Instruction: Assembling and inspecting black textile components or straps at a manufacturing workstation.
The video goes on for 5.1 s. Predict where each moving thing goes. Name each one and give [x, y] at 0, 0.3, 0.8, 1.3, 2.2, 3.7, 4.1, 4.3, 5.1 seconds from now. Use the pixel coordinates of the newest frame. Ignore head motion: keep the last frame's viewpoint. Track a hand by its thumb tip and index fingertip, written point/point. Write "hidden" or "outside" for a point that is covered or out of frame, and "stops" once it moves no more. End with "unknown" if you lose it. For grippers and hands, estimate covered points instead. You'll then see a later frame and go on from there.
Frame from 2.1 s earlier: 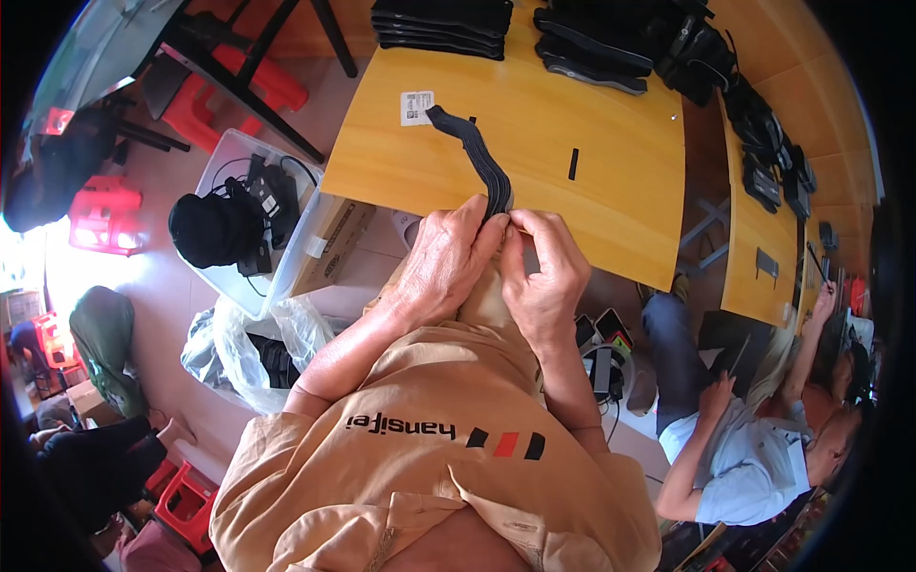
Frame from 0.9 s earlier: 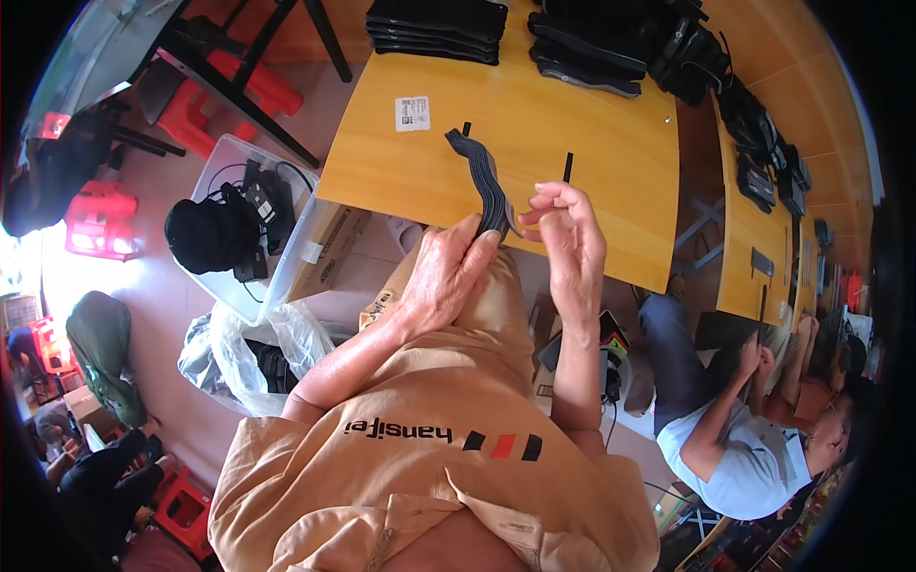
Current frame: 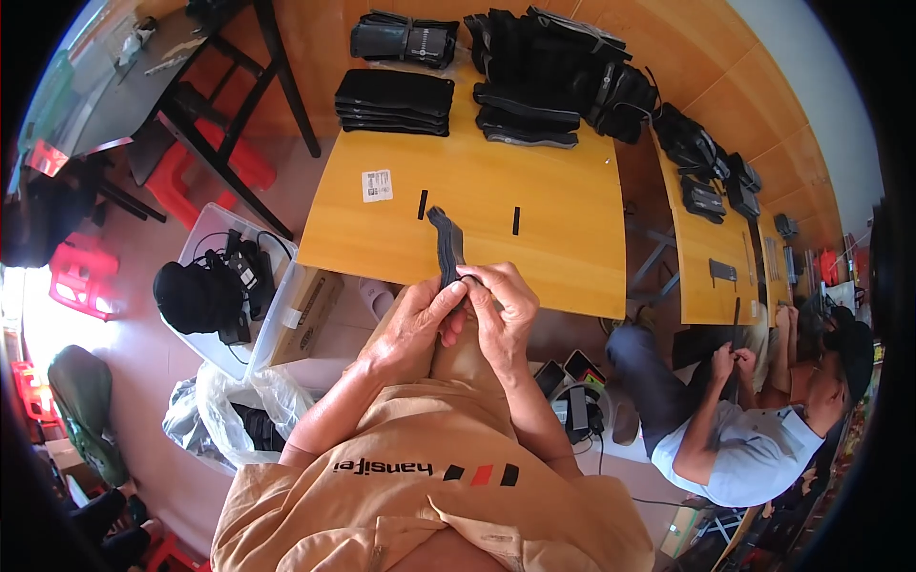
bundle of black straps: [451, 255] [470, 278] [457, 261] [516, 303] [372, 206] [374, 198] stops
black strap with white logo: hidden hidden hidden [586, 223] [590, 246] [468, 196] stops
left hand: [457, 279]/[463, 306] [465, 300]/[459, 332] [464, 282]/[463, 313] [475, 340]/[459, 372] [353, 241]/[347, 236] [436, 184]/[428, 191] [436, 183]/[428, 184] stops
right hand: [469, 282]/[466, 268] [547, 225]/[534, 228] [470, 280]/[460, 270] [625, 176]/[613, 182] [639, 237]/[629, 230] [523, 201]/[523, 207] stops

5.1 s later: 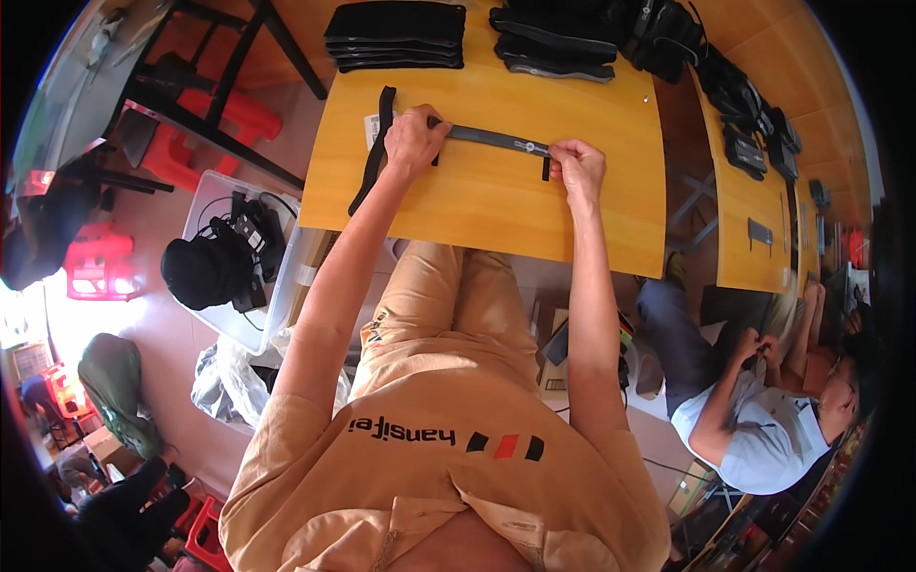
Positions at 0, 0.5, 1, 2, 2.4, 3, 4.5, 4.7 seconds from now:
bundle of black straps: [375, 153] [375, 153] [375, 153] [375, 153] [375, 153] [375, 153] [396, 189] [397, 189]
left hand: [448, 124]/[437, 122] [446, 127]/[433, 124] [444, 127]/[434, 121] [423, 122]/[422, 106] [509, 180]/[499, 133] [395, 167]/[362, 140] [451, 219]/[435, 208] [452, 219]/[434, 209]
right hand: [554, 146]/[552, 147] [554, 147]/[552, 148] [562, 147]/[560, 149] [517, 170]/[532, 147] [515, 171]/[529, 147] [527, 168]/[546, 144] [459, 259]/[456, 250] [458, 260]/[457, 249]

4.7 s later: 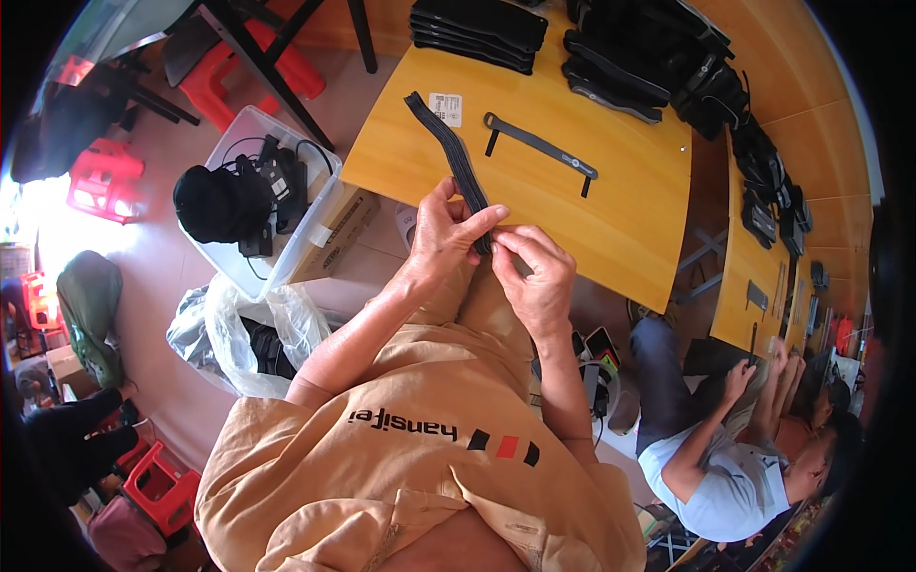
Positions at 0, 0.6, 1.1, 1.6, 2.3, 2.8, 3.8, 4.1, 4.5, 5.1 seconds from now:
bundle of black straps: [458, 163] [455, 169] [454, 171] [463, 176] [493, 169] [498, 177] [361, 272] [332, 181] [403, 134] [419, 134]
black strap with white logo: hidden hidden hidden hidden hidden hidden [655, 272] [699, 303] [640, 279] [607, 260]
left hand: [502, 206]/[484, 193] [503, 225]/[496, 211] [498, 235]/[493, 222] [498, 232]/[496, 225] [510, 229]/[500, 253] [506, 241]/[498, 265] [284, 270]/[262, 297] [281, 202]/[277, 246] [394, 170]/[402, 209] [366, 159]/[360, 187]
right hand: [499, 245]/[502, 234] [511, 241]/[513, 230] [506, 237]/[506, 232] [504, 245]/[506, 236] [518, 240]/[523, 240] [515, 252]/[528, 254] [715, 287]/[717, 316] [731, 301]/[732, 333] [681, 299]/[679, 278] [655, 282]/[650, 269]

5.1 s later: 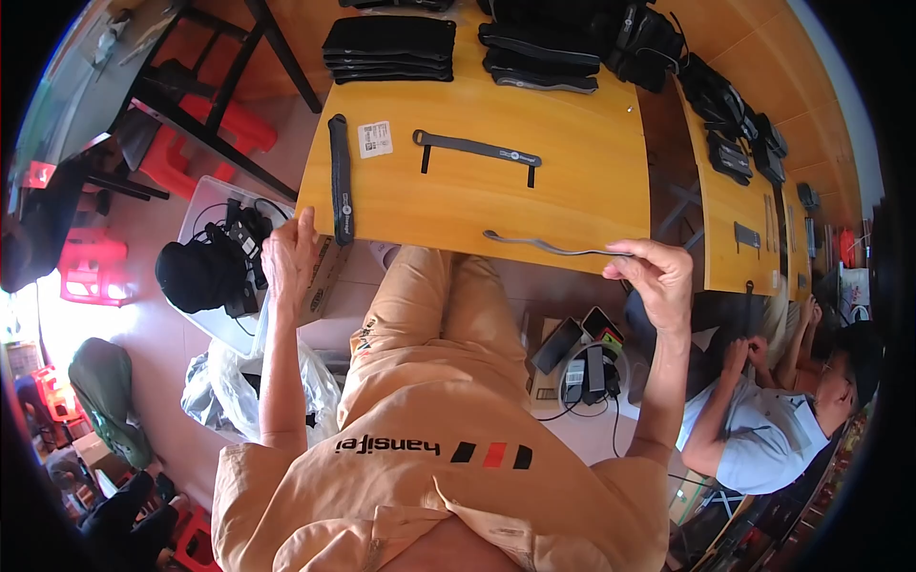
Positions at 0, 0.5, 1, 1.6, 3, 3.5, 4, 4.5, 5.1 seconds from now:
black strap with white logo: [561, 250] [499, 270] [480, 217] [477, 164] stops
left hand: [312, 207]/[316, 233] [495, 275]/[489, 284] [435, 207]/[430, 214] [426, 153]/[421, 153] [423, 148]/[413, 149] stops
right hand: [617, 260]/[608, 248] [554, 278]/[537, 260] [548, 228]/[546, 226] [538, 174]/[540, 174] stops

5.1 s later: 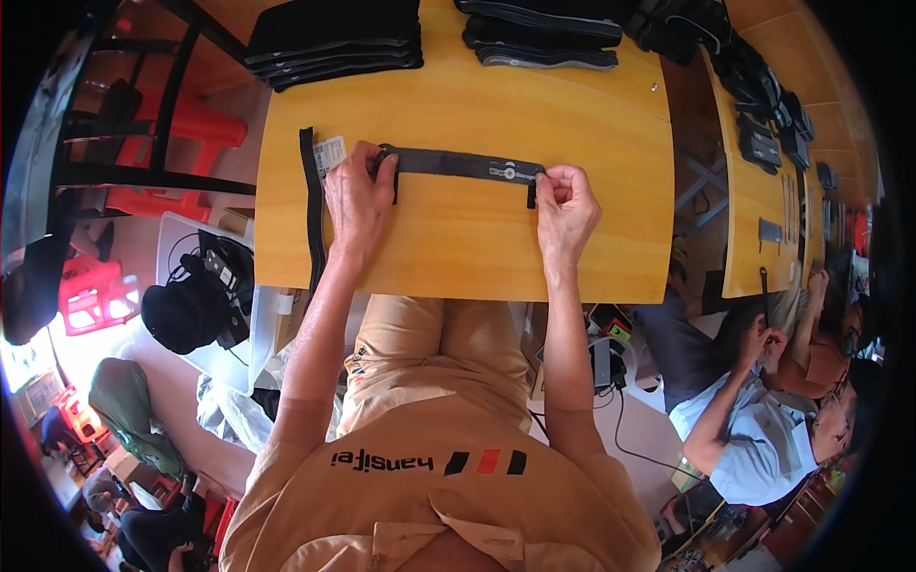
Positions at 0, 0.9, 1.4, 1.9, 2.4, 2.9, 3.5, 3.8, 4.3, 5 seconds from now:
bundle of black straps: [315, 204] [315, 204] [315, 204] [315, 204] [315, 204] [310, 205] [351, 255] [344, 257] [332, 262] [334, 267]
left hand: [391, 157]/[378, 157] [388, 145]/[371, 145] [389, 146]/[367, 131] [464, 207]/[449, 149] [399, 205]/[372, 164] [321, 250]/[330, 239] [355, 288]/[393, 268] [378, 315]/[397, 279] [392, 318]/[400, 290] [401, 321]/[402, 281]
right hand: [541, 175]/[549, 175] [541, 167]/[547, 170] [565, 177]/[563, 174] [485, 203]/[506, 162] [534, 201]/[552, 169] [472, 269]/[468, 251] [401, 329]/[389, 317] [415, 328]/[402, 319] [423, 327]/[409, 323] [420, 314]/[402, 304]

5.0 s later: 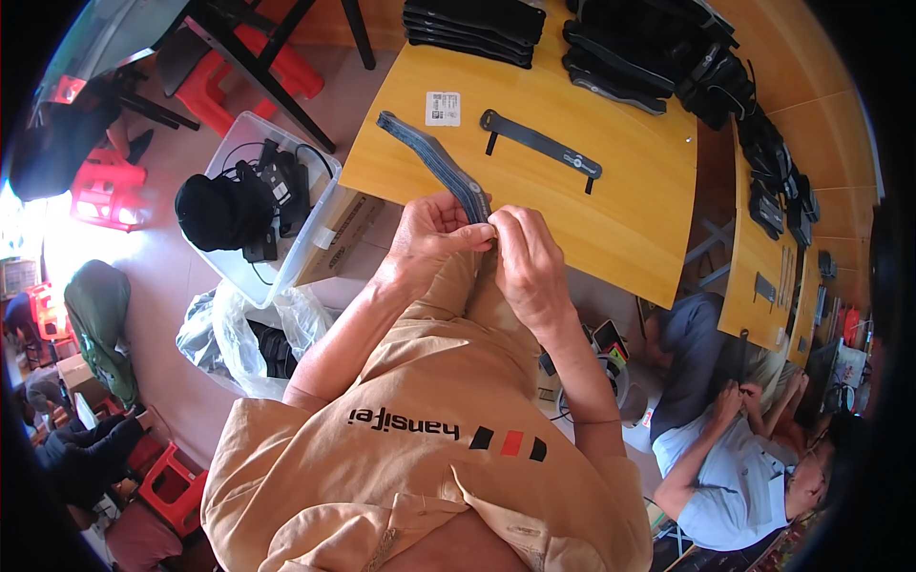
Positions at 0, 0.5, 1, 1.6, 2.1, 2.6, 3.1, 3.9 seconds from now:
bundle of black straps: [447, 172] [452, 177] [451, 178] [458, 169] [462, 165] [465, 172] [458, 174] [466, 177]
left hand: [490, 230]/[492, 205] [491, 232]/[494, 204] [495, 240]/[498, 220] [500, 229]/[484, 241] [484, 234]/[463, 239] [474, 217]/[470, 237] [482, 227]/[471, 242] [472, 228]/[467, 253]
right hand: [502, 234]/[498, 214] [516, 236]/[509, 224] [513, 252]/[507, 232] [509, 240]/[510, 226] [496, 234]/[497, 222] [493, 228]/[496, 216] [500, 233]/[495, 221] [492, 231]/[493, 224]

